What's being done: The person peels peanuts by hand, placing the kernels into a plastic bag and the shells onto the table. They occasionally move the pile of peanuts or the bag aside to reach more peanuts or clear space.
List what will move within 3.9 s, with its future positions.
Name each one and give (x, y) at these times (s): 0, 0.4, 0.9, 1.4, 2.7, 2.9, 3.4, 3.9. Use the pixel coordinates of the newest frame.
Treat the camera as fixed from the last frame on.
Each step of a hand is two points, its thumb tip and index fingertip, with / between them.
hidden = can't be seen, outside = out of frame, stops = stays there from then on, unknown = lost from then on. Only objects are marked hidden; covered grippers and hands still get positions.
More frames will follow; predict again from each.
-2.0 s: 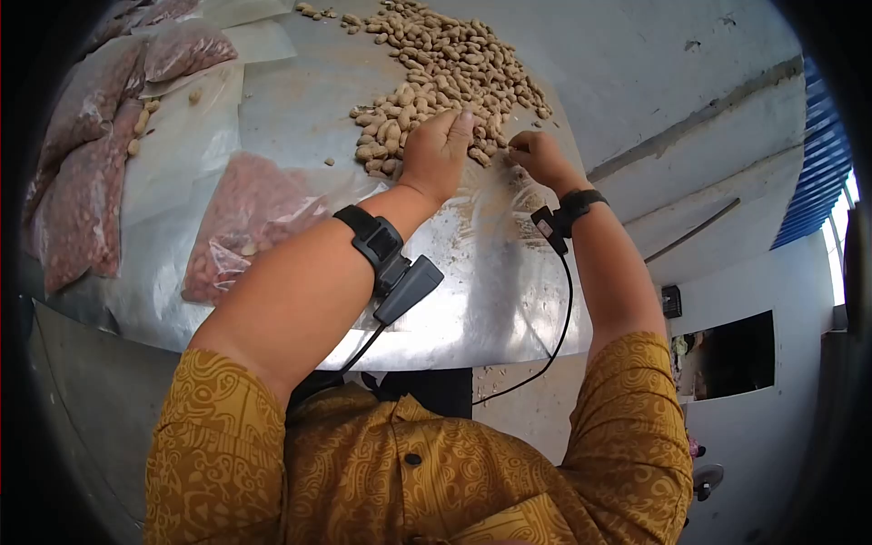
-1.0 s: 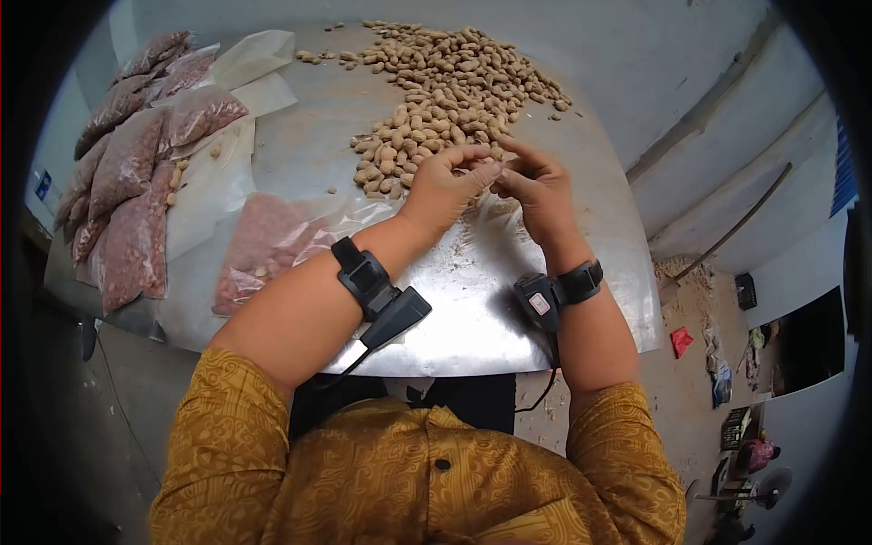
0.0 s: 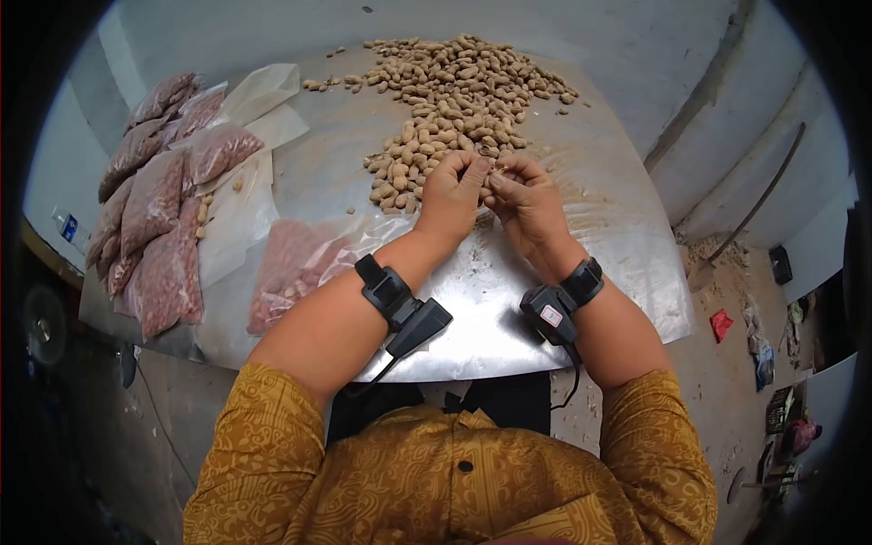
tan peanut pod: (490, 168) (488, 171) (504, 181) (503, 180) (489, 169) (491, 168) (485, 183) (508, 210)
left hand: (483, 160)/(488, 166) (471, 167)/(486, 164) (498, 192)/(504, 182) (497, 191)/(498, 186) (481, 168)/(490, 164) (483, 169)/(492, 162) (473, 170)/(487, 183) (439, 147)/(455, 163)
right hand: (497, 176)/(499, 163) (497, 181)/(493, 164) (514, 177)/(511, 159) (505, 191)/(502, 181) (501, 173)/(502, 163) (501, 176)/(500, 161) (501, 187)/(492, 179) (522, 172)/(518, 169)

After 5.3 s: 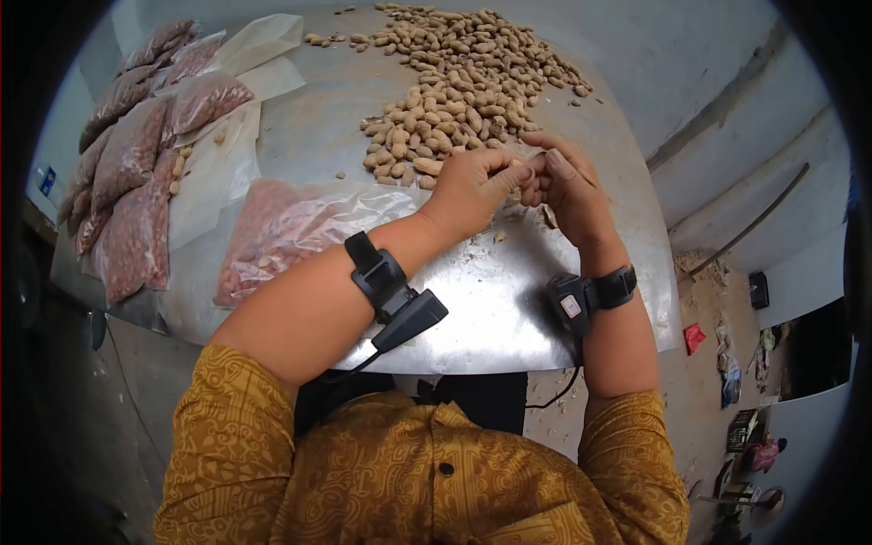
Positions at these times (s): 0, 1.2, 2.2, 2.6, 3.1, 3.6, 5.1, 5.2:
tan peanut pod: (531, 163) (522, 186) (505, 183) hidden hidden hidden hidden hidden
tan peanut pod: hidden hidden hidden hidden (506, 146) (525, 161) (504, 172) (504, 173)
left hand: (527, 173)/(525, 174) (530, 168)/(527, 193) (499, 160)/(509, 177) (462, 131)/(486, 148) (498, 145)/(500, 137) (521, 177)/(523, 172) (491, 155)/(497, 162) (490, 160)/(498, 164)
right hand: (546, 159)/(522, 160) (517, 196)/(512, 162) (516, 192)/(510, 175) (526, 163)/(531, 157) (520, 149)/(512, 138) (531, 166)/(524, 155) (507, 182)/(503, 159) (507, 187)/(503, 164)

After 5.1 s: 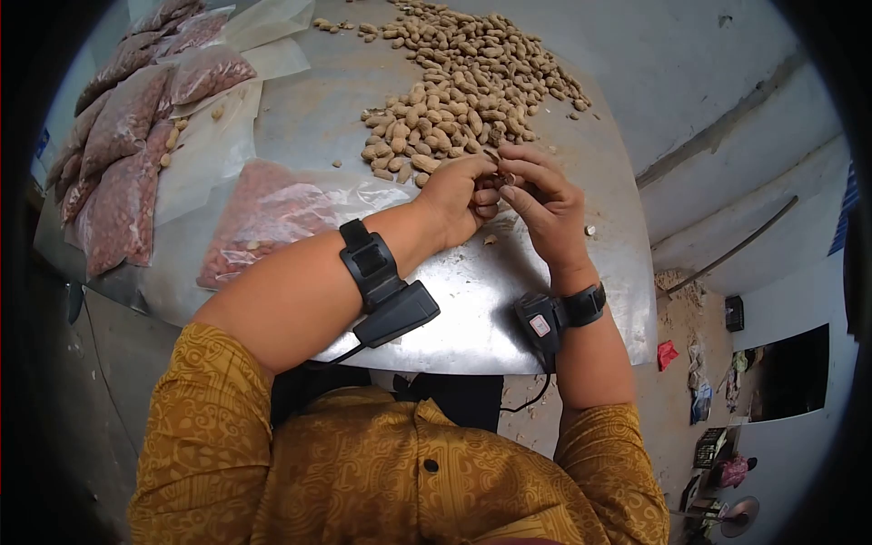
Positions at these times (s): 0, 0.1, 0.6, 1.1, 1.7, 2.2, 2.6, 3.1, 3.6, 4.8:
tan peanut pod: hidden hidden hidden hidden (528, 124) (519, 160) (509, 167) (516, 152) (524, 151) (507, 172)
left hand: (492, 160)/(498, 167) (491, 164)/(499, 169) (514, 185)/(524, 188) (479, 142)/(498, 155) (500, 151)/(503, 146) (515, 158)/(520, 158) (510, 164)/(506, 166) (515, 153)/(514, 158) (500, 153)/(513, 155) (497, 168)/(510, 167)
right hand: (506, 188)/(505, 165) (506, 193)/(505, 170) (511, 200)/(509, 178) (536, 144)/(537, 137) (536, 134)/(539, 118) (519, 176)/(527, 162) (518, 174)/(514, 164) (530, 163)/(520, 157) (537, 159)/(530, 150) (512, 179)/(512, 163)

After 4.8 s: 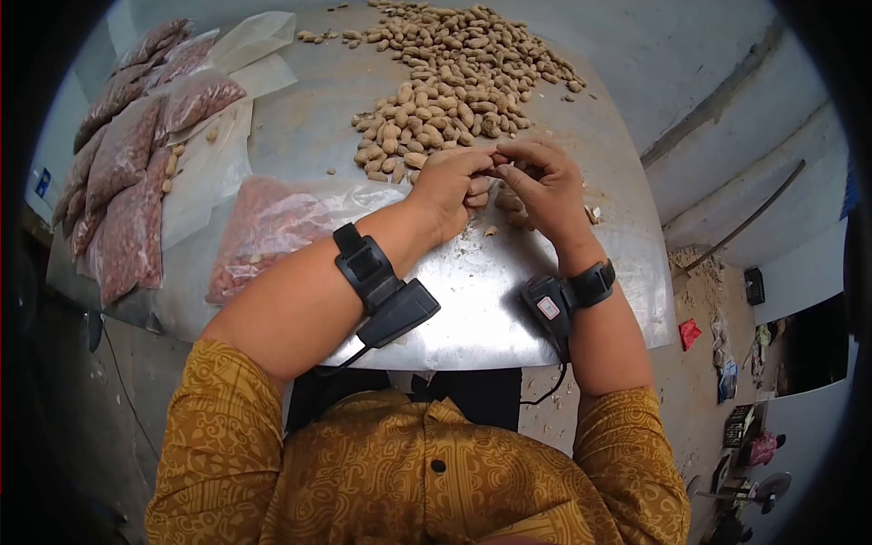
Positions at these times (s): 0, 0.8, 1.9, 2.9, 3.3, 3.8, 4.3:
tan peanut pod: (499, 161) (540, 143) hidden hidden hidden hidden hidden
tan peanut pod: hidden hidden hidden (506, 148) (499, 163) (512, 164) (513, 149)
left hand: (488, 158)/(502, 155) (518, 188)/(519, 180) (471, 124)/(478, 163) (503, 146)/(508, 143) (508, 165)/(515, 166) (513, 156)/(514, 170) (494, 136)/(506, 150)
right hand: (505, 167)/(502, 151) (551, 136)/(534, 149) (463, 115)/(459, 106) (510, 161)/(520, 146) (501, 163)/(492, 144) (505, 173)/(494, 147) (509, 159)/(508, 133)

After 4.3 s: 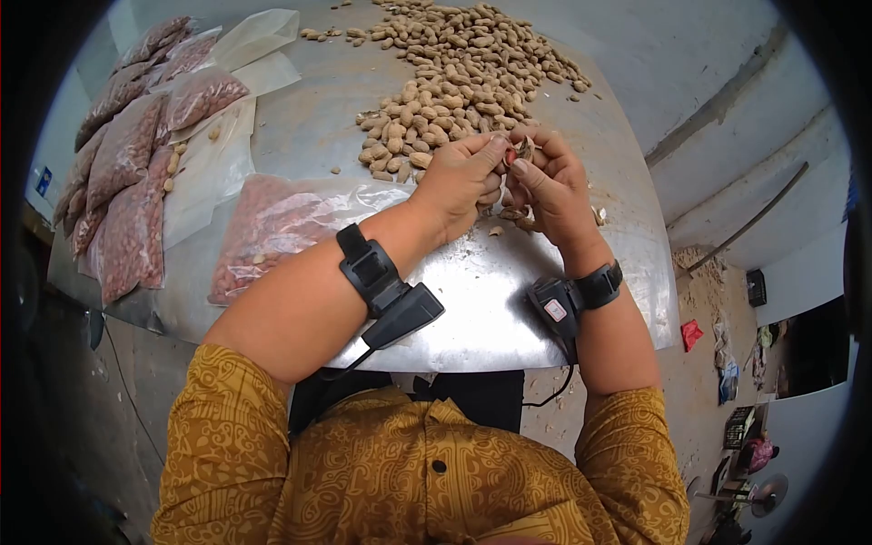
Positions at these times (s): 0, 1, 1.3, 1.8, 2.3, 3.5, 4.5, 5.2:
tan peanut pod: (520, 150) (495, 164) (513, 166) hidden hidden hidden hidden hidden
tan peanut pod: hidden hidden hidden hidden (506, 112) (519, 155) (524, 148) (512, 151)
left hand: (501, 136)/(513, 151) (497, 158)/(505, 154) (512, 161)/(522, 168) (481, 132)/(495, 152) (483, 133)/(489, 139) (515, 172)/(506, 169) (508, 143)/(513, 162) (491, 146)/(493, 159)
right hand: (516, 161)/(515, 133) (499, 177)/(499, 148) (513, 178)/(508, 153) (518, 120)/(512, 109) (510, 112)/(509, 105) (528, 157)/(519, 156) (538, 148)/(521, 141) (533, 159)/(525, 148)

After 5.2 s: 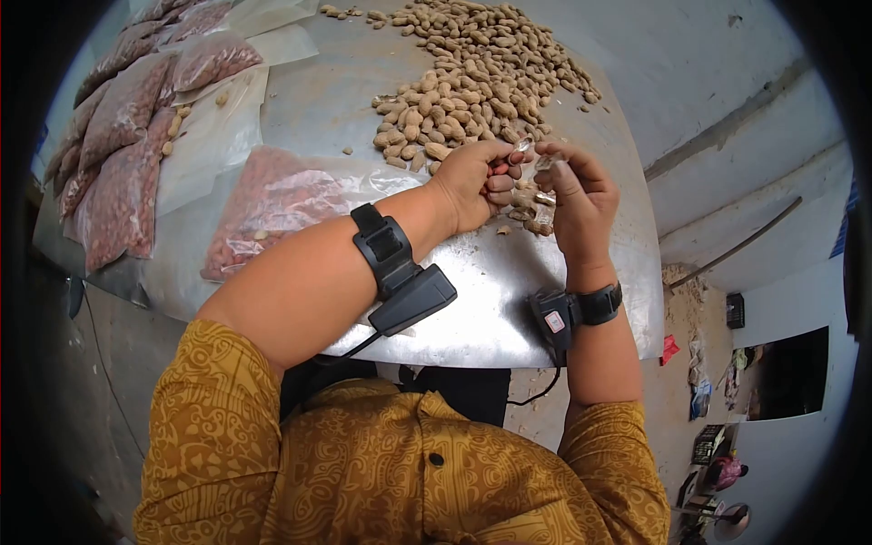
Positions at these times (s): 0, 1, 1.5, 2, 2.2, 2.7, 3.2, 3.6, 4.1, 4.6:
tan peanut pod: (534, 154) (564, 183) hidden hidden hidden hidden hidden hidden hidden hidden
tan peanut pod: hidden hidden hidden (533, 100) (553, 141) (546, 157) (539, 154) (539, 153) (521, 154) (515, 158)
left hand: (513, 146)/(514, 159) (516, 149)/(521, 163) (560, 208)/(554, 225) (533, 154)/(535, 170) (522, 132)/(532, 148) (539, 168)/(543, 165) (530, 169)/(529, 169) (531, 157)/(533, 161) (509, 143)/(511, 156) (510, 144)/(507, 157)
right hand: (555, 164)/(548, 152) (564, 185)/(567, 178) (515, 110)/(517, 102) (538, 103)/(533, 92) (560, 147)/(557, 121) (552, 161)/(546, 149) (546, 158)/(536, 151) (548, 157)/(537, 148) (531, 164)/(528, 147) (523, 157)/(514, 140)

